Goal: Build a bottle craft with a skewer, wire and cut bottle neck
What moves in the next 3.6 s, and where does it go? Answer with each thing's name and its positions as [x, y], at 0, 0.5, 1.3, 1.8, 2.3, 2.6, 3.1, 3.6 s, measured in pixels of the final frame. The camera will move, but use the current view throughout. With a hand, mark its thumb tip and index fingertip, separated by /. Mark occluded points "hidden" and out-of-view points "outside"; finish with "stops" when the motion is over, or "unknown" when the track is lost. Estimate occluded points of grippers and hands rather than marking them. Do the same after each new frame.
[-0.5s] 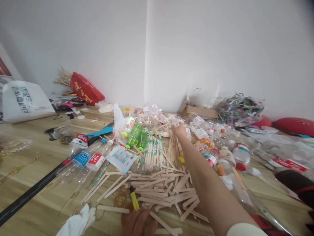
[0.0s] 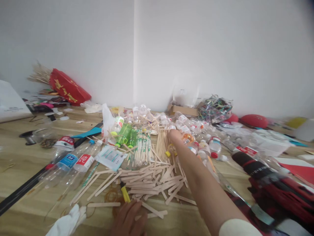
clear water bottle with red and white label: hidden hidden [183, 117] [151, 156] [169, 217] [168, 222] outside outside
white bottle cap: hidden hidden hidden [188, 163] [219, 225] [214, 227] outside outside
left hand: [140, 224]/[144, 215] [139, 224]/[142, 216] [139, 229]/[146, 223] [138, 230]/[135, 211] [142, 227]/[126, 201] [144, 233]/[136, 203] outside unknown

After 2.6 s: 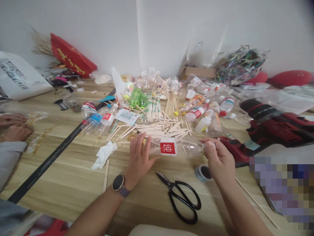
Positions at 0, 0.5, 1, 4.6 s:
clear water bottle with red and white label: [174, 147] [178, 165] [176, 182] hidden
white bottle cap: [209, 147] [227, 151] [256, 156] hidden
left hand: [158, 154]/[151, 137] [162, 175]/[163, 159] [150, 205]/[172, 192] [173, 174]/[175, 169]
right hand: [207, 142]/[200, 143] [210, 148]/[199, 155] [261, 161]/[235, 148] unknown

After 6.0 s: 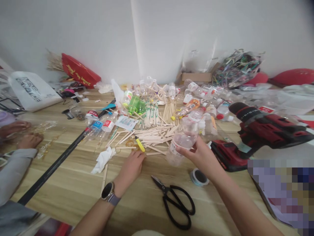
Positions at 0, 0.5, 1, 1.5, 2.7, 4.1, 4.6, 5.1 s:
clear water bottle with red and white label: [183, 142] [160, 147] [145, 157] [126, 174] [135, 197] [138, 191] [137, 195] [138, 195]
white bottle cap: hidden [137, 158] [128, 156] hidden [139, 155] stops
black scissors: [173, 197] [173, 197] [173, 197] [168, 197] [193, 204] [185, 197] [193, 199] [201, 184]
left hand: [141, 160]/[148, 158] [138, 156]/[138, 152] [127, 147]/[132, 146] [141, 169]/[138, 161] [159, 176]/[160, 158] [151, 165]/[163, 165] [151, 167]/[163, 172] [153, 171]/[167, 174]
right hand: [176, 145]/[181, 135] [155, 154]/[158, 140] [138, 166]/[141, 152] [175, 205]/[168, 195] [181, 199]/[179, 178] [173, 177]/[170, 167] [178, 180]/[171, 171] [182, 178]/[184, 185]

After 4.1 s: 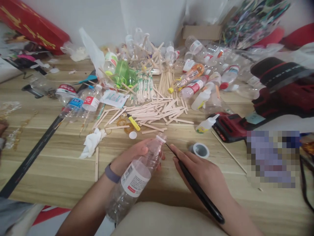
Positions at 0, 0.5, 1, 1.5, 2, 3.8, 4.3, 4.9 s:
clear water bottle with red and white label: [136, 178] [135, 183] [136, 184] [136, 184] [135, 185] [137, 198] [138, 198] [133, 192]
black scissors: [194, 184] [204, 185] [216, 168] [208, 158] [209, 155] [208, 214] [186, 203] [173, 193]
left hand: [149, 149]/[162, 145] [149, 152]/[163, 152] [152, 156]/[167, 154] [154, 158]/[167, 155] [154, 158]/[167, 155] [175, 175]/[165, 170] [170, 167]/[168, 168] [163, 151]/[162, 163]
right hand: [176, 158]/[171, 146] [181, 160]/[171, 150] [186, 159]/[188, 164] [185, 158]/[184, 158] [188, 156]/[185, 156] [191, 175]/[175, 154] [186, 181]/[170, 155] [182, 176]/[167, 154]

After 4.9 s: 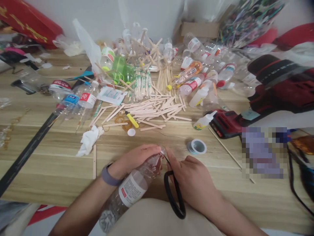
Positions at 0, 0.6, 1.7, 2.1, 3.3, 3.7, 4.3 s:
black scissors: [173, 187] [176, 185] [189, 191] [180, 181] [178, 176] [173, 179] [172, 178]
left hand: [162, 148]/[161, 159] [160, 148]/[162, 156] [156, 145]/[157, 157] [156, 145]/[156, 155] [161, 150]/[162, 158] [159, 147]/[160, 155] [159, 148]/[161, 154]
right hand: [180, 171]/[166, 150] [176, 164]/[167, 150] [171, 160]/[164, 142] [169, 160]/[160, 143] [167, 158]/[160, 146] [169, 163]/[159, 141] [169, 164]/[160, 142]

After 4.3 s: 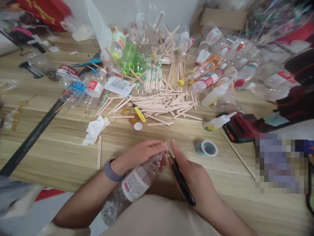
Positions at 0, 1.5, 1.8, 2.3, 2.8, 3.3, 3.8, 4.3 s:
black scissors: [181, 178] [179, 179] [178, 179] [178, 177] [180, 179] [180, 180] [182, 178] [189, 180]
left hand: [169, 146]/[168, 152] [167, 148]/[162, 159] [168, 150]/[164, 158] [168, 149]/[166, 155] [169, 148]/[168, 157] stops
right hand: [178, 163]/[170, 139] [171, 162]/[169, 139] [174, 163]/[167, 144] [177, 162]/[167, 140] [175, 163]/[169, 139] [176, 165]/[165, 142] [172, 163]/[168, 141] [176, 162]/[172, 141]

